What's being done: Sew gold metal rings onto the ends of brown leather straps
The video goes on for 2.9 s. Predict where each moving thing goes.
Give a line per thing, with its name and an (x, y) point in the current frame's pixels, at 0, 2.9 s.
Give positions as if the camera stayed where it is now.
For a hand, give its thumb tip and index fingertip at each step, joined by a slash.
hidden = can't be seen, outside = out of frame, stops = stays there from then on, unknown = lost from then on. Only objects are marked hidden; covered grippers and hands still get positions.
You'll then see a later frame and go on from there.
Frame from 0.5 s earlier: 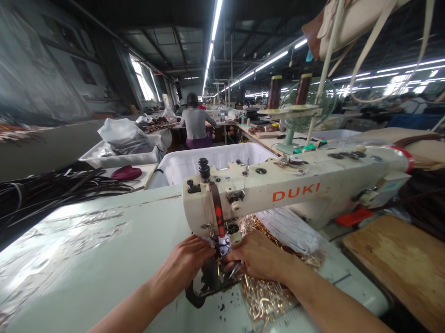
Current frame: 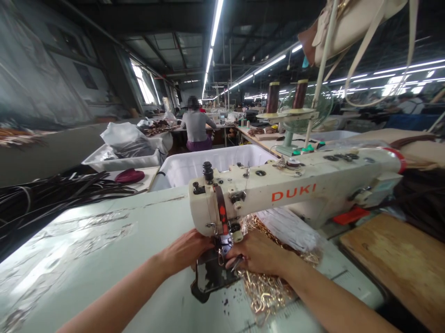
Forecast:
metal thread snips: (235, 264) outside
left hand: (212, 245)/(214, 249) outside
right hand: (230, 267)/(228, 263) outside

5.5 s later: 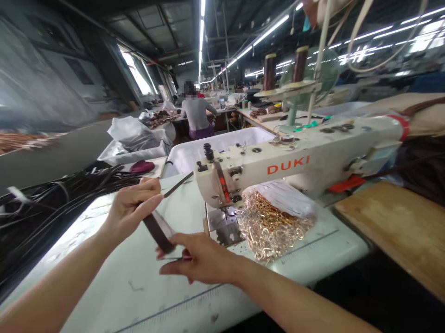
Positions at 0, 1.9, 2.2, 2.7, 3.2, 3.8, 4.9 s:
brown leather strap: (157, 231) hidden (187, 223) (182, 231) (174, 239) (178, 232) (183, 232)
gold metal ring clasp: hidden hidden (264, 210) (235, 245) (226, 252) (224, 260) (232, 272)
metal thread snips: (177, 258) hidden (277, 214) (254, 262) (237, 291) (252, 273) (252, 274)
right hand: (163, 278)/(164, 252) (263, 211)/(260, 210) (268, 213)/(266, 219) (251, 258)/(238, 256) (245, 270)/(228, 255) (238, 265)/(229, 270) (233, 275)/(228, 268)

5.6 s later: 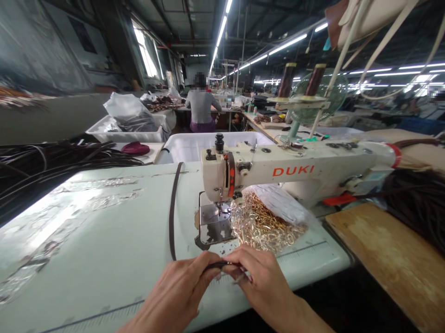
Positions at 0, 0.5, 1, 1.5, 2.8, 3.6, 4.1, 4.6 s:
brown leather strap: (172, 222) (173, 203) (188, 188) (193, 190) hidden (220, 214) (215, 214) (199, 176)
gold metal ring clasp: (225, 265) (220, 244) (218, 222) (217, 225) (221, 223) (217, 221) hidden hidden
metal thread snips: (242, 275) (237, 245) (226, 226) (224, 227) hidden hidden (223, 233) hidden
left hand: (217, 265)/(222, 269) (215, 241)/(218, 244) (218, 223)/(212, 223) (212, 226)/(218, 224) (211, 216)/(220, 217) (213, 208)/(215, 211) stops
right hand: (232, 268)/(225, 268) (223, 243)/(227, 250) (221, 225)/(218, 224) (225, 224)/(218, 227) (232, 214)/(231, 218) (231, 211)/(231, 212) (228, 225)/(224, 220) (226, 223)/(225, 218)

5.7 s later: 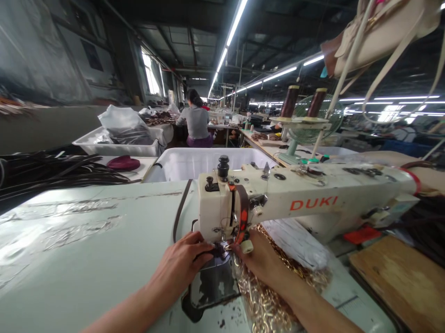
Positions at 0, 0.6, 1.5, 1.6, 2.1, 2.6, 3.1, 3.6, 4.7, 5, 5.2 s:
brown leather strap: (178, 213) (180, 213) (180, 212) (180, 213) (178, 247) (167, 236) (171, 231) (170, 234) (173, 222) stops
left hand: (210, 254)/(216, 250) (209, 253)/(215, 251) (209, 250)/(215, 249) (210, 250)/(215, 249) (218, 279)/(207, 303) (205, 257)/(214, 252) (205, 252)/(210, 249) (203, 251)/(206, 247) (206, 252)/(215, 249) unknown
right hand: (237, 243)/(234, 246) (240, 245)/(233, 247) (236, 246)/(232, 249) (236, 245)/(233, 249) (225, 249)/(225, 248) (228, 258)/(218, 249) (232, 258)/(219, 249) (226, 256)/(219, 253) (222, 256)/(216, 246) (223, 256)/(215, 238) (225, 257)/(218, 241)

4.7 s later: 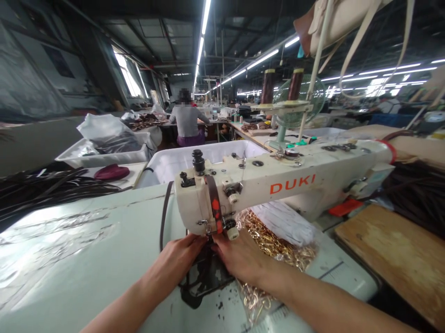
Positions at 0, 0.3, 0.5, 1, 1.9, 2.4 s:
brown leather strap: (163, 222) (162, 223) (164, 223) (163, 215) (148, 251) (160, 248)
right hand: (215, 246)/(209, 238) (216, 245)/(208, 231) (218, 246)/(211, 233) (216, 248)/(212, 237) (226, 261)/(220, 262) (228, 261)/(226, 265)

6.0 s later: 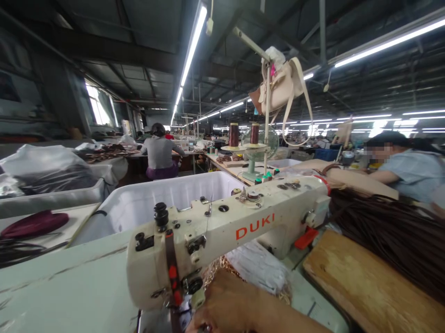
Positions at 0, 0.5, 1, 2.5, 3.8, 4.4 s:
brown leather strap: (175, 320) (174, 321) outside outside outside (172, 318)

